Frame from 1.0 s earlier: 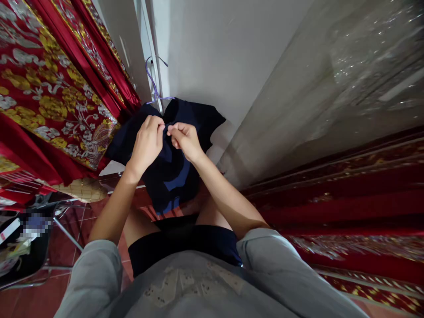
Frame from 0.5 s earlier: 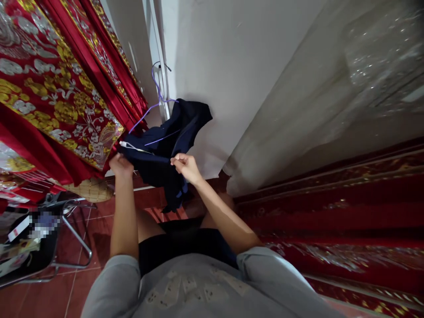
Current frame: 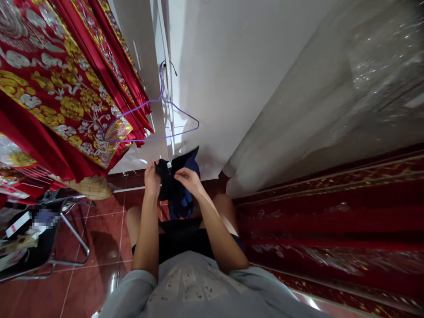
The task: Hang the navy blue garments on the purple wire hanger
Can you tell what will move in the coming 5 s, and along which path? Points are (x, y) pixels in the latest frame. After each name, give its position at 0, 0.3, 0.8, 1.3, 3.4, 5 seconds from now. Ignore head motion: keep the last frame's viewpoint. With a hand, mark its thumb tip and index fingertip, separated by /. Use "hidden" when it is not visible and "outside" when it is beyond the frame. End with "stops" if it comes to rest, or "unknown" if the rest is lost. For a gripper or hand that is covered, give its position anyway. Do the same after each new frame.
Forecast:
navy blue dress: (178, 184) (177, 186) (178, 171) (174, 166) (181, 156) (176, 158)
purple wire hanger: (158, 117) (158, 117) (158, 117) (181, 108) (167, 104) (186, 96)
left hand: (154, 161)/(157, 164) (176, 157)/(176, 155) (163, 178)/(161, 178) (134, 150)/(134, 151) (134, 132)/(135, 132) (145, 170)/(149, 168)
right hand: (175, 175)/(177, 174) (172, 173)/(169, 172) (175, 133)/(175, 130) (187, 135)/(198, 142) (235, 115)/(216, 120) (196, 136)/(214, 107)

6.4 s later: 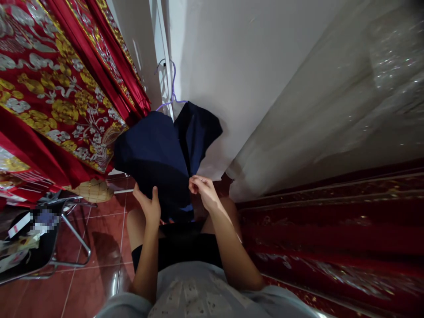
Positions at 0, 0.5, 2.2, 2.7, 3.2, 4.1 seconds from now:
navy blue dress: (169, 157) (185, 151) (178, 155) (187, 158) (192, 192) (187, 180)
purple wire hanger: (172, 102) (172, 102) (172, 102) (172, 102) (172, 102) (168, 117)
left hand: (156, 186)/(143, 180) (186, 190)/(186, 187) (120, 147)/(129, 150) (161, 172)/(161, 173) (171, 176)/(172, 177) (165, 196)/(166, 195)
right hand: (189, 179)/(191, 189) (185, 181)/(183, 188) (175, 173)/(176, 182) (197, 169)/(195, 177) (195, 177)/(196, 181) (192, 136)/(183, 123)

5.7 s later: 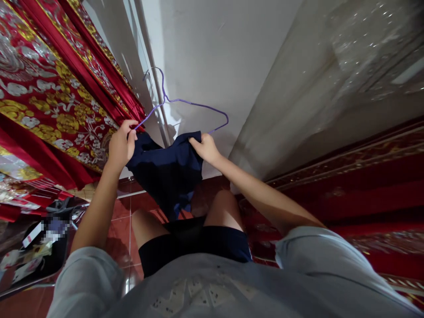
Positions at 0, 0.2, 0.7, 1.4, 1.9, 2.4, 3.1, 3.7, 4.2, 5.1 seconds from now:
navy blue dress: (169, 170) (173, 166) (185, 152) (183, 153) (178, 158) (183, 147) (156, 207) (155, 191) (162, 149) (176, 146)
purple wire hanger: (174, 115) (169, 110) (163, 104) (161, 103) (154, 108) (163, 90) (151, 155) (140, 166) (143, 148) (151, 109)
left hand: (134, 131)/(138, 128) (134, 131)/(140, 132) (134, 130)/(139, 122) (129, 136)/(132, 133) (143, 127)/(148, 125) (147, 144)/(152, 139) (160, 168)/(162, 170) (133, 170)/(136, 175) (132, 155)/(131, 142) (173, 177)/(169, 170)
right hand: (190, 137)/(195, 144) (202, 127)/(209, 110) (213, 102)/(212, 116) (218, 100)/(213, 112) (199, 133)/(197, 138) (218, 117)/(206, 117) (173, 175)/(166, 165) (183, 158)/(184, 168) unknown

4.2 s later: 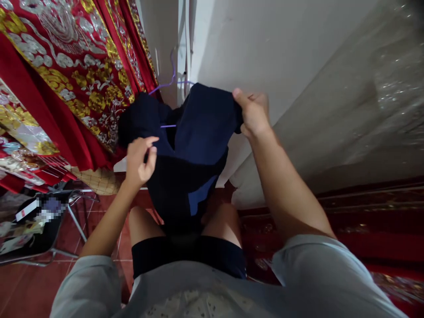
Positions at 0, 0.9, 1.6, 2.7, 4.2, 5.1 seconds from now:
navy blue dress: (185, 148) (195, 149) (195, 151) (189, 161) (194, 172) (179, 197)
purple wire hanger: (166, 145) (185, 106) stops
left hand: (155, 149)/(155, 136) (187, 179)/(184, 171) (184, 165)/(187, 166) (176, 133)/(178, 134) (175, 132)/(173, 131) (190, 174)/(188, 180)

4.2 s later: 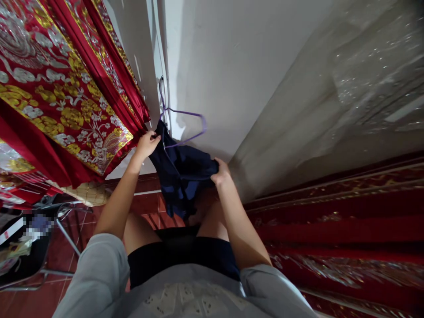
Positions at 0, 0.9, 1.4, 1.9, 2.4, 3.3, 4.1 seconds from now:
navy blue dress: (182, 175) (167, 202) (155, 191) (147, 200) (156, 188) (169, 177) (170, 177)
purple wire hanger: (179, 124) (179, 124) (179, 124) (179, 124) (168, 122) (176, 124) (178, 124)
left hand: (160, 137)/(159, 136) (176, 179)/(175, 184) (143, 168)/(139, 175) (124, 186)/(122, 191) (126, 179)/(126, 183) (125, 145)/(132, 141) (131, 128)/(138, 128)
right hand: (210, 156)/(213, 157) (176, 175)/(173, 170) (175, 172)/(176, 173) (172, 177)/(158, 162) (178, 148)/(179, 122) (200, 147)/(201, 152) (203, 149)/(202, 139)

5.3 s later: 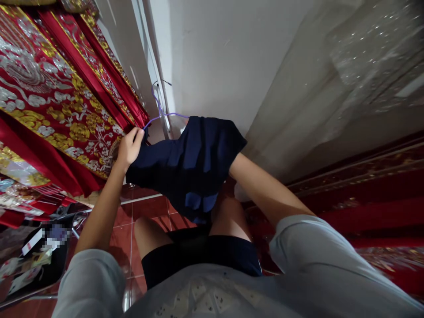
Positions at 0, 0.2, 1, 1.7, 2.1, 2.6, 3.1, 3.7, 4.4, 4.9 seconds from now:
navy blue dress: (189, 163) (188, 164) (181, 204) (173, 169) (164, 161) (171, 165) (170, 165) (184, 161) (184, 164) (183, 166)
purple wire hanger: (164, 117) (164, 117) (147, 165) (185, 112) (168, 107) (172, 118) stops
left hand: (139, 131)/(144, 137) (139, 139)/(139, 144) (155, 148)/(148, 159) unknown
right hand: (190, 118)/(192, 126) (210, 118)/(204, 129) (182, 168)/(175, 145) (201, 140)/(215, 120) (192, 136)/(201, 109) (181, 176)/(187, 178) (181, 180)/(187, 187) (182, 187)/(188, 200) (170, 142)/(173, 152) (172, 120)/(175, 136)

